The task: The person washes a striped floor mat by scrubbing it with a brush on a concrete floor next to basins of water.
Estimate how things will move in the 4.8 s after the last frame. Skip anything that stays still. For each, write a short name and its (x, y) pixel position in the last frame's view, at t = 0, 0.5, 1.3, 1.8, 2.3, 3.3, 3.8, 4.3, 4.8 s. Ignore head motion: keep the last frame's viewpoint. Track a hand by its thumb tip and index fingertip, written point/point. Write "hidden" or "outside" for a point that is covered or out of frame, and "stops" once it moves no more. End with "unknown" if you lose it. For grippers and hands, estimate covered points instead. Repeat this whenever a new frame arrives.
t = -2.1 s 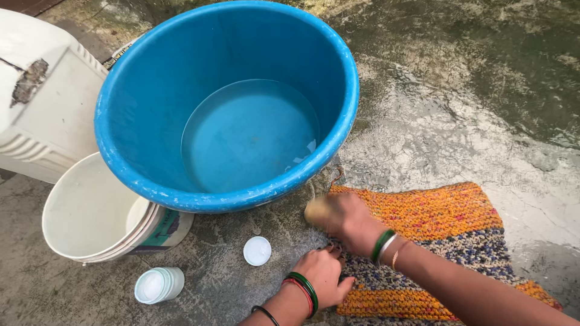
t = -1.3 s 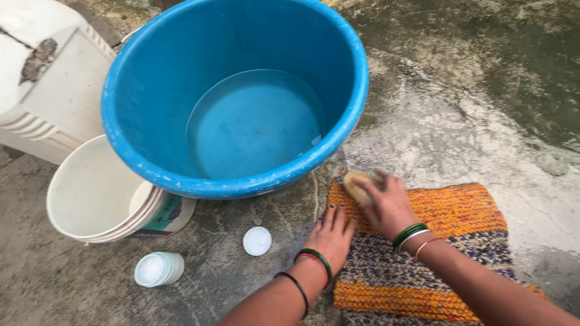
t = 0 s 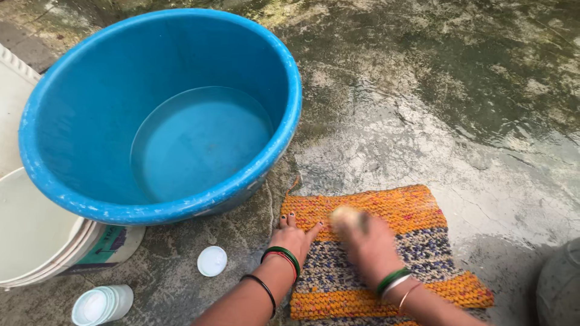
orange and blue striped knitted mat: (376, 261) (376, 261) (376, 259) (392, 250) (405, 241) stops
oval yellow scrub brush: (349, 222) (368, 231) (422, 218) (387, 193) (411, 205) (435, 219) (436, 219) (437, 216) (402, 241)
left hand: (290, 251)/(318, 220) (289, 249)/(317, 219) (304, 239)/(296, 240) (325, 245)/(318, 211) (318, 287)/(323, 227) (315, 286)/(321, 228) (315, 286)/(322, 227) (315, 286)/(323, 226) (307, 274)/(345, 271)
right hand: (359, 234)/(352, 217) (376, 235)/(373, 239) (417, 207)/(422, 217) (380, 195)/(385, 179) (400, 208)/(408, 203) (426, 231)/(424, 216) (426, 235)/(428, 216) (430, 230)/(427, 219) (410, 259)/(389, 233)

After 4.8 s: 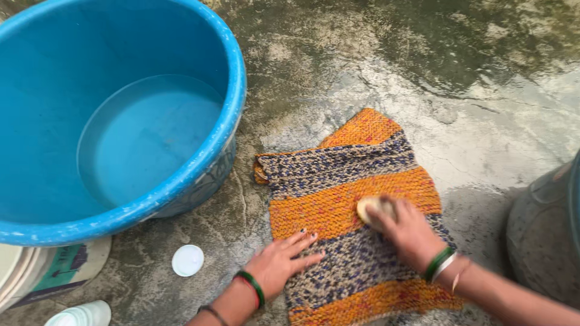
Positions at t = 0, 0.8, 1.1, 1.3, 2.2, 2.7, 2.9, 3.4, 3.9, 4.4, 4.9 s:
oval yellow scrub brush: (376, 212) (349, 220) (468, 204) (371, 207) (429, 201) (393, 240) (428, 208) (404, 230) (466, 232) (454, 217) (413, 209)
left hand: (286, 260)/(323, 251) (303, 285)/(305, 213) (303, 287)/(308, 217) (302, 287)/(307, 217) (298, 284)/(321, 224) (299, 286)/(322, 224) (300, 287)/(323, 224) (298, 305)/(323, 226) (316, 305)/(322, 223) (313, 304)/(320, 220) (312, 301)/(297, 212)
right hand: (386, 229)/(362, 206) (360, 233)/(352, 227) (443, 199)/(441, 200) (371, 223)/(367, 221) (419, 215)/(408, 198) (409, 238)/(408, 207) (412, 228)/(417, 204) (391, 261)/(390, 227) (439, 248)/(455, 214) (429, 233)/(437, 204) (400, 229)/(398, 201)

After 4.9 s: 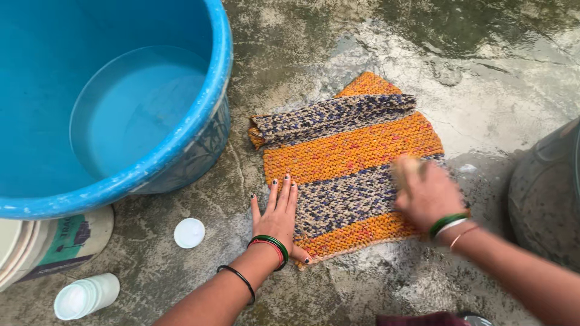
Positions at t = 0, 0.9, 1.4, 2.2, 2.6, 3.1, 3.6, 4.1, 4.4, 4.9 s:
oval yellow scrub brush: (408, 176) (309, 214) (344, 222) (342, 208) (285, 258) (293, 268) (308, 256) (332, 216) (292, 236) (279, 232)
left hand: (308, 268)/(293, 183) (292, 259)/(289, 185) (329, 234)/(357, 196) (320, 230)/(343, 197) (281, 250)/(303, 238) (294, 259)/(308, 257) (307, 246)/(312, 239) (315, 228)/(335, 203) (282, 234)/(307, 219) (275, 228)/(291, 217)
right hand: (395, 196)/(393, 169) (323, 230)/(317, 198) (384, 193)/(385, 164) stops

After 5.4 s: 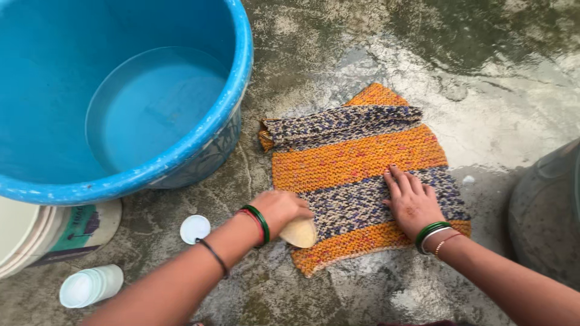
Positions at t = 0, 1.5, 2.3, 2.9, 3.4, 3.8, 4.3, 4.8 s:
oval yellow scrub brush: (297, 231) (346, 231) (324, 230) (282, 223) (312, 242) (336, 223) (347, 211) (346, 224)
left hand: (288, 227)/(311, 215) (326, 251)/(351, 218) (309, 255)/(325, 213) (270, 245)/(278, 203) (296, 269)/(308, 224) (317, 241)/(333, 210) (336, 240)/(343, 198) (349, 249)/(333, 208)
right hand: (386, 200)/(389, 171) (387, 201)/(390, 173) (384, 202)/(387, 173) (386, 202)/(390, 174) (386, 202)/(390, 173) (388, 202)/(393, 173) (389, 198)/(392, 170) (350, 221)/(348, 190)

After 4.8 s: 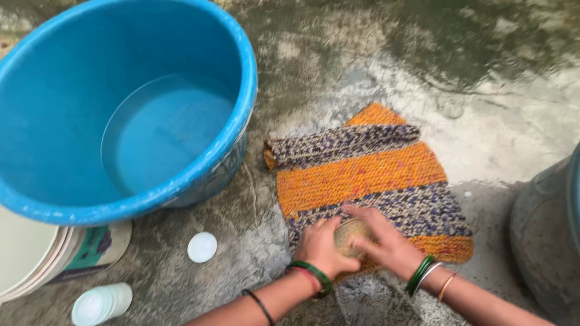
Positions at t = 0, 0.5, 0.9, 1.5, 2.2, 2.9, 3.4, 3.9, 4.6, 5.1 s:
orange and blue striped knitted mat: (364, 190) (364, 190) (358, 198) (379, 200) (430, 237) (388, 219) (366, 199) (360, 201) (370, 189) (370, 189)
oval yellow scrub brush: (351, 238) (376, 234) (427, 193) (454, 163) outside (496, 176) (426, 241) (434, 251) (393, 133) (437, 79)
left hand: (354, 263)/(338, 223) (307, 232)/(280, 224) (300, 238)/(279, 237) (320, 199)/(319, 205) (267, 118)/(274, 126) (322, 165)/(290, 158) (318, 266)/(281, 229) (270, 234)/(268, 234) (330, 200)/(323, 159) (316, 195)/(313, 156)
right hand: (355, 236)/(352, 204) (380, 267)/(384, 202) (412, 209)/(453, 197) (449, 172)/(451, 194) outside (495, 162)/(476, 187) (411, 258)/(458, 249) (425, 272)/(461, 260) (380, 147)/(418, 137) (417, 87)/(432, 99)

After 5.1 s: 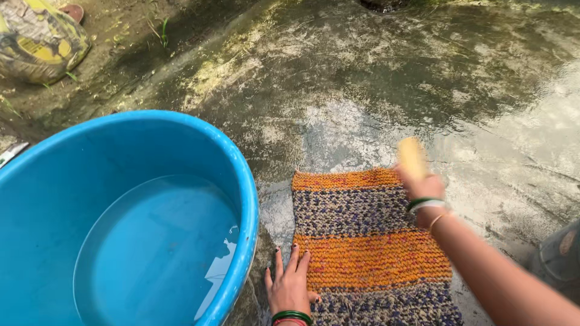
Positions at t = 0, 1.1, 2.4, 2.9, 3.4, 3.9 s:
oval yellow scrub brush: (412, 161) outside outside outside outside outside
left hand: (316, 299)/(306, 253) outside outside outside outside outside
right hand: (396, 171)/(410, 177) outside/(426, 304) outside outside outside outside

